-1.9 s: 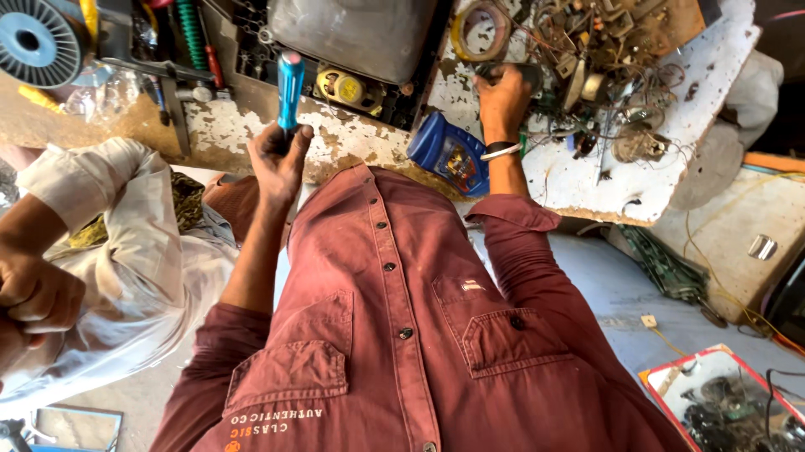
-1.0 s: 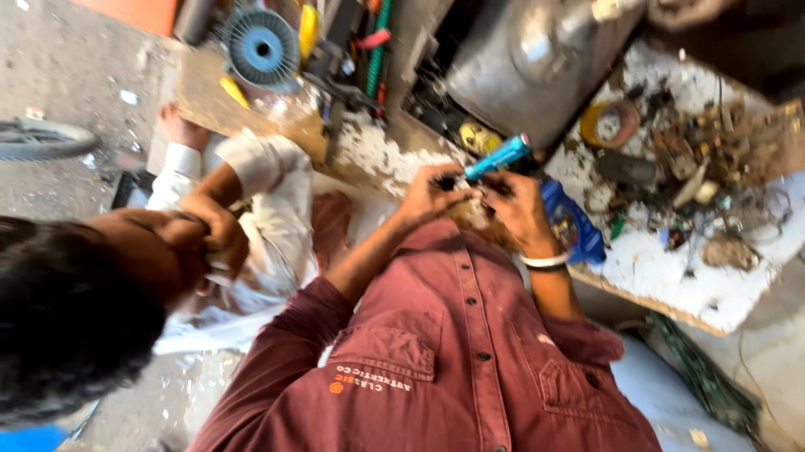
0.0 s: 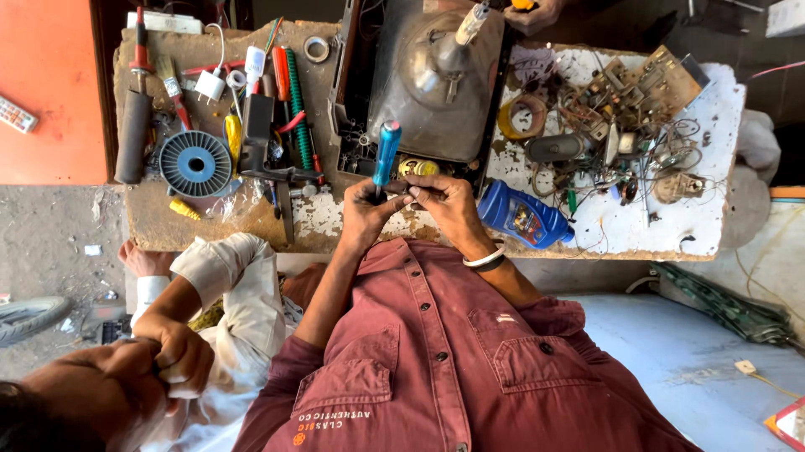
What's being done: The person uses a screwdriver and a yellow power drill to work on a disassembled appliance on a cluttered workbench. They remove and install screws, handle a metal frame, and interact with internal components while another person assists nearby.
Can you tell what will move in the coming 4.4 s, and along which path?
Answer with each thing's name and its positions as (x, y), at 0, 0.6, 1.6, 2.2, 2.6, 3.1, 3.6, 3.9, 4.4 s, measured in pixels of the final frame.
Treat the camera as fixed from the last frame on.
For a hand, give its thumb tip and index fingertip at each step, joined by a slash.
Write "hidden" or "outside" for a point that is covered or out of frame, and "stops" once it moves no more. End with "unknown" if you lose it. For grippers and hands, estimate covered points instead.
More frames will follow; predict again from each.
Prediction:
blue-handled screwdriver: (385, 161) (372, 142) (559, 112) (548, 121) (539, 116) (501, 109) (410, 79) (405, 76) (411, 58)
left hand: (409, 199)/(406, 185) (400, 183)/(394, 173) (371, 157)/(368, 152) (362, 154)/(364, 149) (357, 143)/(358, 141) (367, 136)/(362, 134) (362, 138)/(357, 128) stops
right hand: (413, 191)/(408, 179) (402, 190)/(398, 169) (541, 123)/(613, 74) (532, 132)/(588, 90) (523, 128)/(578, 85) (485, 123)/(525, 84) (404, 93)/(422, 51) (397, 91)/(417, 49) (403, 73)/(429, 29)

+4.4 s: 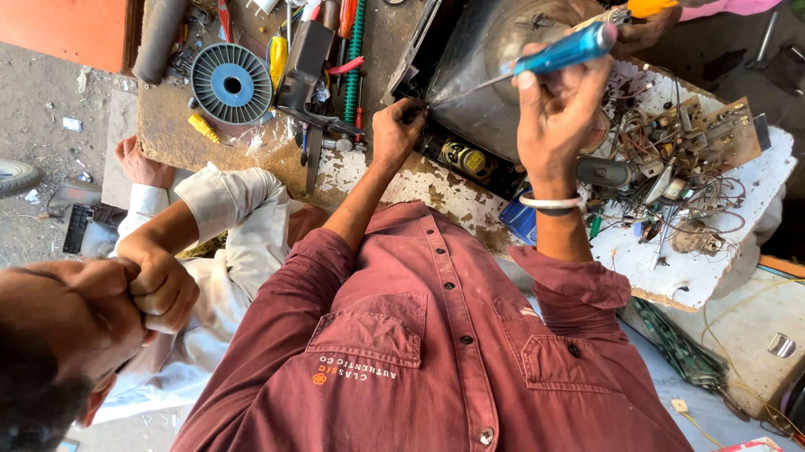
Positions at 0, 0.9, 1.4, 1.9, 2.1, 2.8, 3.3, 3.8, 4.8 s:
blue-handled screwdriver: (543, 60) (518, 83) (503, 82) (506, 80) (495, 85) (505, 76) (489, 83) (509, 163) (408, 204)
yellow power drill: (652, 6) (652, 6) (652, 6) (652, 6) (652, 6) (652, 6) (652, 6) (652, 6) outside
left hand: (424, 114)/(422, 102) (422, 114)/(418, 102) (423, 118)/(415, 102) (422, 121)/(416, 105) (422, 121)/(416, 107) (426, 119)/(420, 108) (426, 113)/(423, 105) (309, 24)/(305, 22) (240, 19)/(220, 20)
right hand: (526, 72)/(577, 37) (500, 89)/(533, 17) (486, 87)/(509, 18) (481, 82)/(503, 22) (482, 91)/(496, 34) (485, 81)/(513, 28) (456, 82)/(480, 42) (502, 170)/(530, 138) (405, 210)/(405, 191)

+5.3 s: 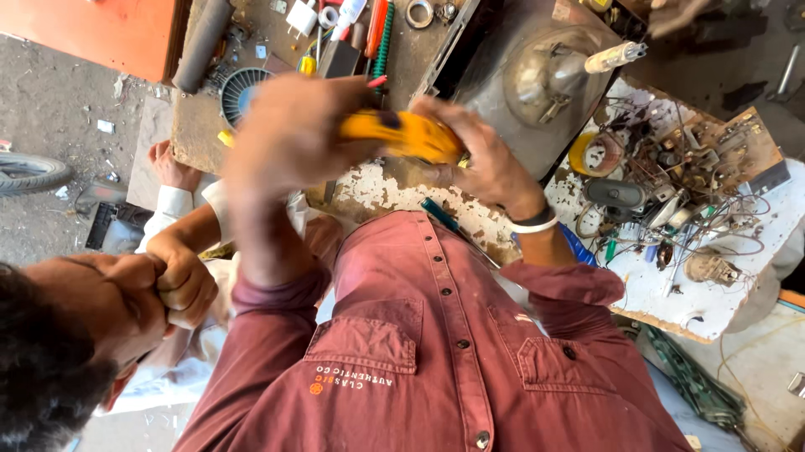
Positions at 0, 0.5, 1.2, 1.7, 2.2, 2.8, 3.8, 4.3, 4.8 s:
yellow power drill: (400, 134) (472, 102) (483, 97) (460, 113) (473, 107) (454, 112) (463, 116) (465, 117) (454, 109)
left hand: (384, 140)/(367, 107) (476, 89)/(465, 63) (431, 126)/(427, 115) (429, 129)/(426, 118) (427, 128)/(423, 114) (432, 128)/(431, 112) (430, 132)/(422, 117) stops
right hand: (429, 174)/(432, 113) (475, 119)/(474, 90) (466, 104)/(489, 73) (437, 112)/(452, 96) (451, 94)/(461, 92) (438, 121)/(456, 85) (448, 101)/(459, 97) (443, 103)/(454, 97) (439, 98)/(450, 90)

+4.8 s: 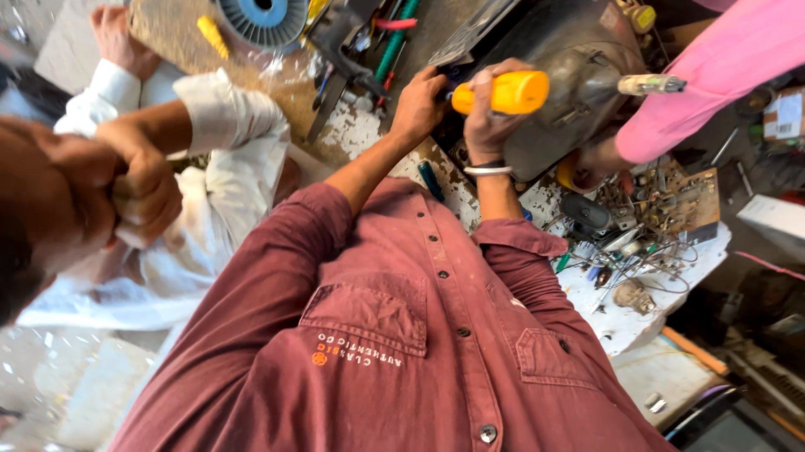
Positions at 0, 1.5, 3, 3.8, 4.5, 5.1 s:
yellow power drill: (501, 93) (497, 87) (484, 94) (525, 89) (518, 285) (523, 225)
left hand: (449, 104)/(445, 89) (451, 102)/(447, 79) (448, 104)/(446, 83) (450, 104)/(443, 90) (443, 104)/(442, 90) (477, 202)/(471, 240)
right hand: (485, 75)/(499, 70) (479, 69)/(494, 62) (463, 82)/(480, 76) (502, 94)/(517, 76) (496, 277)/(508, 273) (547, 245)/(545, 222)

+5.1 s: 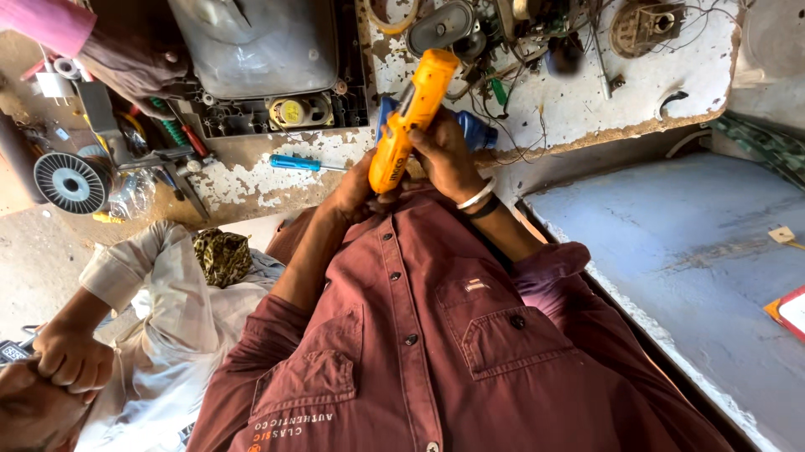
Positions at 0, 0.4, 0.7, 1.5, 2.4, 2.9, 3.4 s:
yellow power drill: (411, 121) (408, 130) (408, 105) (370, 46) (322, 77) (318, 84) (344, 87)
left hand: (370, 142)/(402, 174) (364, 146)/(390, 175) (352, 121)/(363, 138) (349, 101)/(334, 103) (349, 102)/(335, 99) stops
right hand: (419, 127)/(410, 102) (407, 116)/(396, 111) (388, 104)/(403, 84) (354, 47)/(369, 28) (306, 86)/(319, 65) (302, 98)/(313, 71) (320, 98)/(335, 73)

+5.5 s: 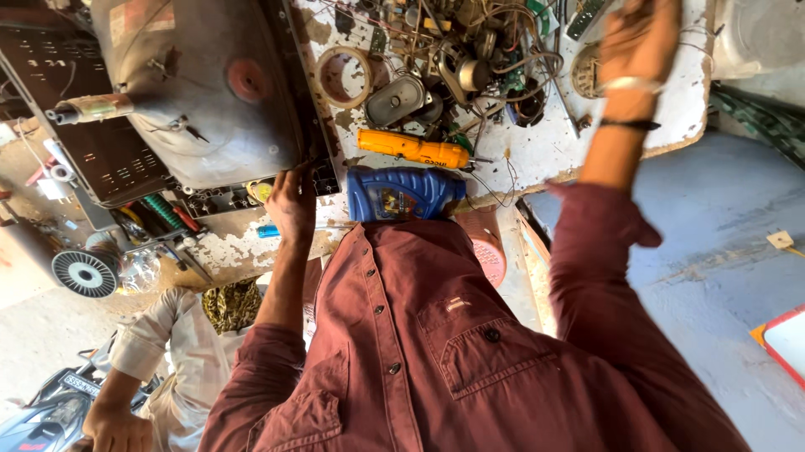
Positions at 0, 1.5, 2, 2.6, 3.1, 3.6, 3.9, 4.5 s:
left hand: (307, 169)/(306, 166) (308, 158)/(312, 158) (318, 155)/(315, 149) (316, 163)/(318, 150) (307, 172)/(309, 165) (314, 168)/(313, 158) (307, 170)/(315, 153) (314, 158)/(314, 146)

